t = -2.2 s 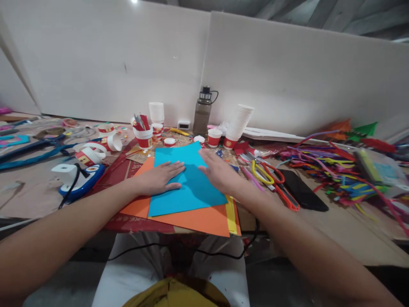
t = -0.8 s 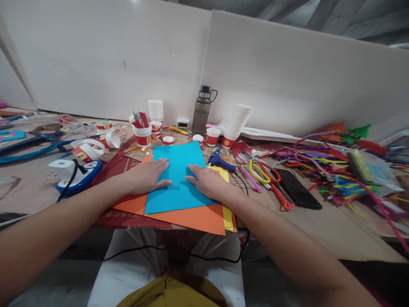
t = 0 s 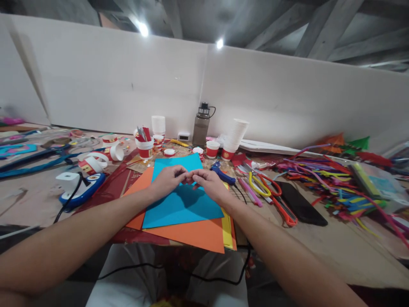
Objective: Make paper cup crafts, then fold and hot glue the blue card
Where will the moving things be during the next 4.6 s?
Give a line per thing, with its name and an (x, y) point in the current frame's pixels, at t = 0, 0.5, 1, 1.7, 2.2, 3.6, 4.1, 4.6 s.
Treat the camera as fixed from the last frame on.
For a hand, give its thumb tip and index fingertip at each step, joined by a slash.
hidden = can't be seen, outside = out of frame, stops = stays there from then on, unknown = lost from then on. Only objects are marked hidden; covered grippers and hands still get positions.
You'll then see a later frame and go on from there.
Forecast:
blue card sheet: (180, 193) (180, 193) (180, 193) (180, 193) (180, 193) (178, 174) (184, 172) hidden
left hand: (190, 173)/(189, 179) (185, 176)/(182, 184) (184, 174)/(182, 183) (184, 176)/(184, 184) (184, 209)/(192, 193) (168, 167)/(174, 173) (170, 182)/(171, 175) unknown
right hand: (192, 176)/(188, 177) (191, 182)/(182, 179) (194, 181)/(182, 177) (194, 182)/(182, 178) (209, 170)/(204, 169) (198, 179)/(196, 180) (212, 164)/(208, 168) (224, 179)/(221, 171)

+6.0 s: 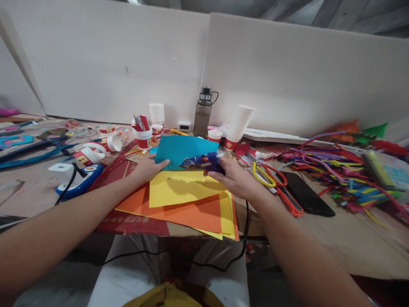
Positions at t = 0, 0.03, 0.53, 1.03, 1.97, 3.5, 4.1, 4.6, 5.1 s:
dark blue hot glue gun: (208, 162) (207, 163) (202, 165) (201, 165) (216, 160) (164, 169) (193, 167) (216, 160) (209, 164)
left hand: (171, 161)/(166, 162) (171, 160)/(166, 162) (171, 163)/(165, 164) (171, 163)/(158, 169) (168, 162)/(159, 169) (165, 156)/(164, 157) stops
right hand: (209, 172)/(208, 166) (208, 172)/(207, 167) (203, 175)/(204, 169) (203, 172)/(204, 170) (216, 167)/(219, 162) (169, 177)/(171, 171) (197, 175)/(197, 172) (216, 166)/(221, 164) (211, 170)/(213, 168)

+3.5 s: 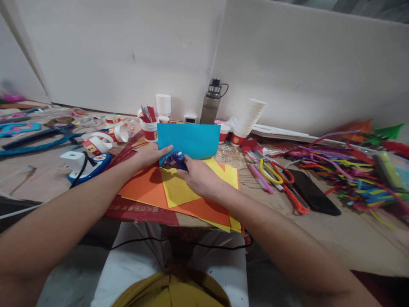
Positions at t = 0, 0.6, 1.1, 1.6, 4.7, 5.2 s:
dark blue hot glue gun: (176, 161) (205, 160) (226, 154) (220, 158) (221, 155) (202, 160)
right hand: (178, 170)/(179, 164) (205, 169)/(205, 165) (224, 160)/(228, 159) (220, 165)/(221, 163) (221, 162)/(225, 160) (204, 169)/(206, 168)

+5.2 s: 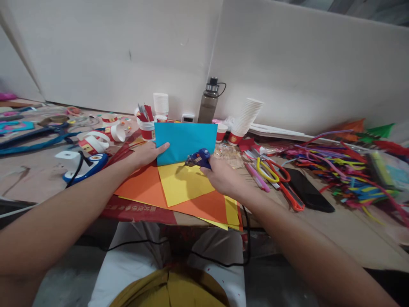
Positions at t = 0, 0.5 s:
dark blue hot glue gun: (200, 159) (183, 160)
right hand: (202, 168)/(204, 167) (184, 169)/(187, 166)

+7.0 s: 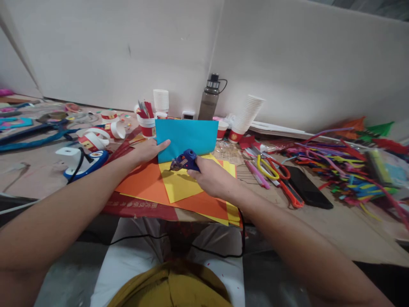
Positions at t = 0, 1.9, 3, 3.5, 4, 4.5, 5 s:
dark blue hot glue gun: (186, 161) (217, 152) (217, 150) (225, 150) (228, 152) (229, 152) (222, 153)
right hand: (189, 170)/(192, 169) (218, 157)/(220, 154) (216, 158)/(219, 156) (226, 157)/(229, 156) (228, 159)/(233, 158) (228, 159)/(232, 157) unknown

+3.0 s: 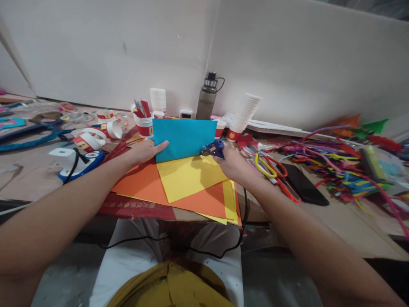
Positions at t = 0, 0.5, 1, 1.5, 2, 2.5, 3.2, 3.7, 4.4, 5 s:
blue card sheet: (185, 140) (185, 140) (185, 140) (185, 140) (185, 141) (185, 141) (188, 143) (189, 146) (188, 166) (185, 171)
dark blue hot glue gun: (215, 149) (223, 148) (226, 150) (227, 151) (220, 152) (212, 154) (229, 155) (254, 148) (246, 151) (239, 153)
left hand: (170, 142)/(167, 146) (169, 142)/(167, 146) (169, 142)/(167, 144) (169, 141)/(168, 142) (169, 142)/(168, 143) (169, 142)/(168, 142) (171, 148)/(169, 147) (172, 158)/(175, 156) (184, 164)/(187, 150) (181, 175)/(185, 154)
right hand: (214, 157)/(217, 155) (224, 156)/(227, 155) (226, 158)/(231, 157) (226, 158)/(230, 156) unknown

